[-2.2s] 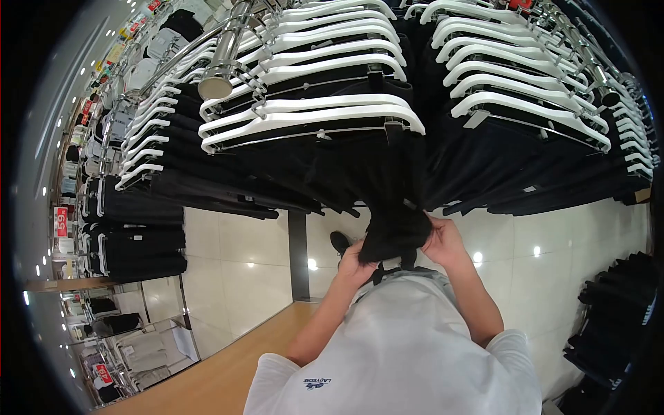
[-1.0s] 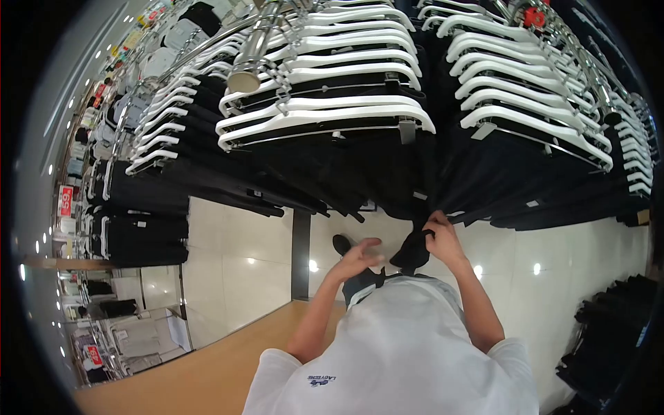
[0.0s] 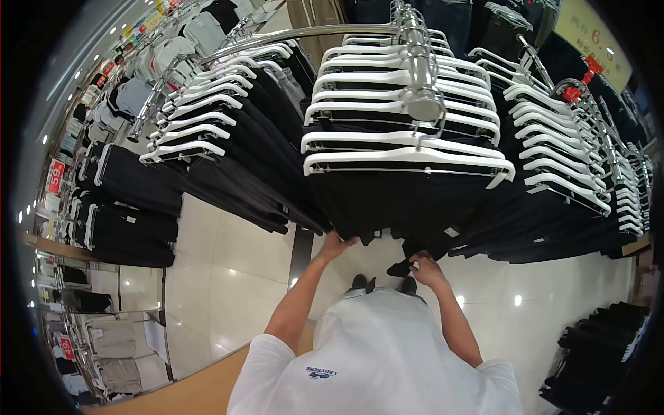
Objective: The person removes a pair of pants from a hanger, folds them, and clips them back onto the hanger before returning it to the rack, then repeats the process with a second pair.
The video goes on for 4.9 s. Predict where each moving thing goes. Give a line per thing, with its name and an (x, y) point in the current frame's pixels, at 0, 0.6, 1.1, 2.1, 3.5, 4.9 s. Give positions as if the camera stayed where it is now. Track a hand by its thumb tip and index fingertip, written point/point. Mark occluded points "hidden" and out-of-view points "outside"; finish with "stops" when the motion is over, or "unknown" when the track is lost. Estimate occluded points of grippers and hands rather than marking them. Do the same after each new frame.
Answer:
black pants on a white clip hanger: (394, 202) (377, 204) (373, 205) (374, 208) (372, 207) (371, 202)
left hand: (358, 236)/(353, 229) (347, 219)/(367, 224) (314, 227)/(351, 220) (342, 245)/(363, 252) (340, 237)/(352, 239) (364, 260)/(366, 257)
right hand: (412, 270)/(412, 261) (410, 252)/(381, 242) (401, 248)/(378, 232) (418, 253)/(405, 233) (380, 255)/(377, 239) (369, 264)/(370, 253)

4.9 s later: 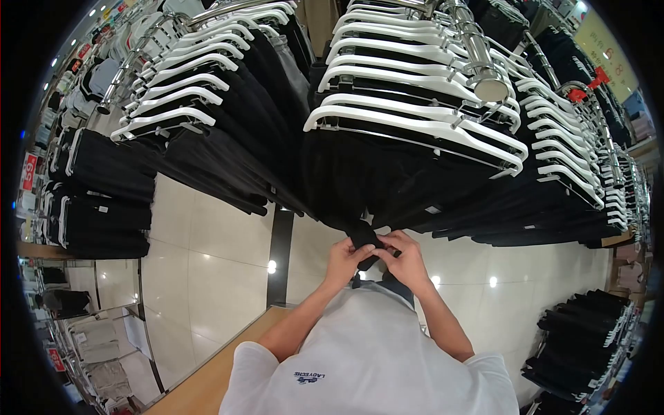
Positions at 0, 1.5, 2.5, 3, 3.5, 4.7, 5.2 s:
black pants on a white clip hanger: (379, 182) (388, 185) (400, 181) (450, 194) (441, 180) (405, 182) (410, 191)
left hand: (371, 245)/(371, 241) (336, 247)/(340, 239) (334, 156)/(322, 136) (322, 161)/(317, 152) (317, 157)/(314, 147) (340, 162)/(328, 142) (374, 167)/(371, 160)
right hand: (378, 250)/(378, 238) (411, 238)/(406, 225) (480, 174)/(485, 163) (366, 189)/(361, 150) (333, 149)/(325, 119) (475, 173)/(485, 164) (470, 148)/(487, 131)

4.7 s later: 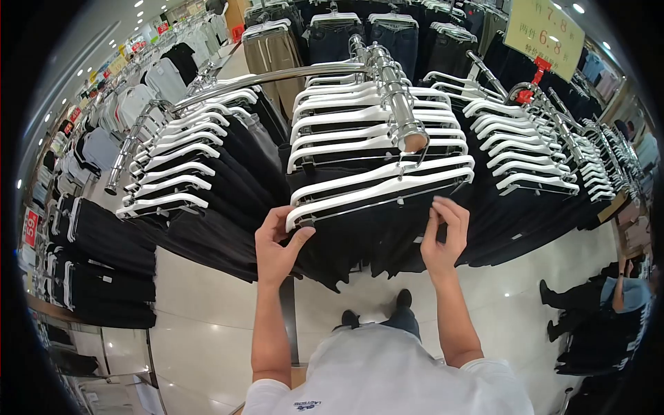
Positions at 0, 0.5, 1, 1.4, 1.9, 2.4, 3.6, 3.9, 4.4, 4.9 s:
black pants on a white clip hanger: (368, 233) (369, 241) (402, 282) (452, 284) (428, 301) (415, 298) (418, 324) (418, 313) (426, 289) (399, 312)
left hand: (312, 228)/(300, 213) (332, 229)/(330, 223) (450, 379)/(466, 314) (398, 266)/(385, 223) (370, 307)/(372, 279) (354, 316)/(356, 295) (389, 297)/(393, 268) (385, 318)/(384, 295) (322, 347)/(312, 331) (388, 318)/(380, 270)
right hand: (431, 210)/(436, 200) (419, 190)/(426, 172) (492, 189)/(505, 164) (546, 221)/(508, 179) (490, 224)/(440, 211) (499, 214)/(451, 198) (401, 294)/(404, 250) (412, 279)/(416, 238) (449, 245)/(453, 206) (420, 283)/(419, 234)

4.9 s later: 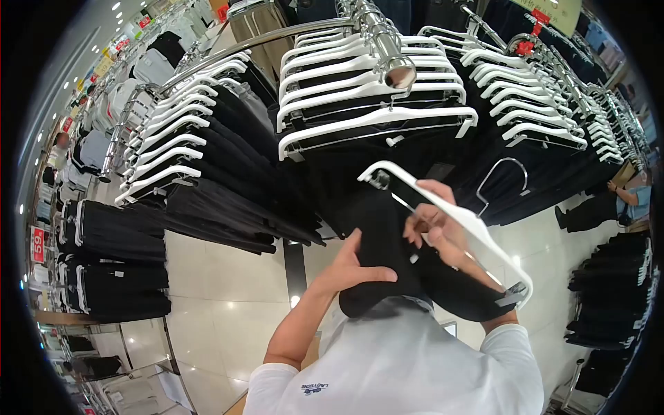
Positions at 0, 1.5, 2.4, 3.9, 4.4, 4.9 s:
black pants on a white clip hanger: (405, 268) (399, 287) (400, 297) (405, 264) (411, 256) (423, 227)
left hand: (393, 275)/(382, 224) (382, 243)/(377, 238) (375, 240)/(364, 254) (334, 259)/(336, 244) (302, 253)/(311, 244) (393, 274)/(390, 260)
right hand: (424, 234)/(420, 181) (384, 260)/(399, 219) (376, 269)/(389, 227) (433, 210)/(449, 169) (464, 204)/(471, 167) (555, 201)/(531, 138)

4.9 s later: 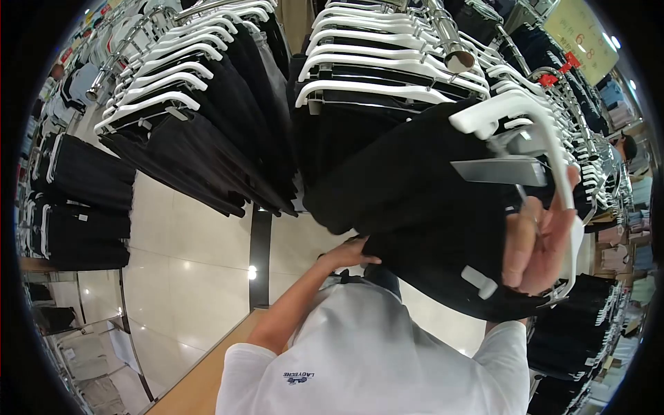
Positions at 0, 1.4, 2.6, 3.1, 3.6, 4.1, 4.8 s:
black pants on a white clip hanger: (425, 213) (427, 233) (406, 255) (405, 246) (408, 245) (397, 254) (391, 256)
left hand: (373, 258)/(371, 243) (284, 256)/(284, 250) (381, 209)/(364, 227) (342, 200)/(301, 221) (318, 163)/(316, 185) (363, 174)/(374, 194) (378, 211)/(373, 214)
right hand: (576, 209)/(563, 152) (457, 208)/(457, 159) (414, 227)/(423, 183) (439, 207)/(439, 177) (436, 207)/(438, 176) (390, 234)/(409, 181) (379, 228)/(401, 180)

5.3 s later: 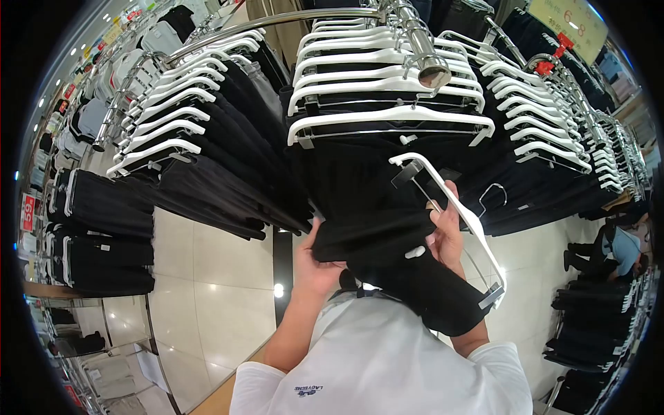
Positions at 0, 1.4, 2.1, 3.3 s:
black pants on a white clip hanger: (399, 254) (430, 293) (401, 216) (403, 174)
left hand: (314, 220)/(328, 223) (342, 277)/(374, 240) (332, 124)/(343, 115) (329, 123)/(334, 113)
right hand: (432, 216)/(443, 181) (495, 153)/(503, 140) (460, 175)/(469, 163) (436, 129)/(446, 124)

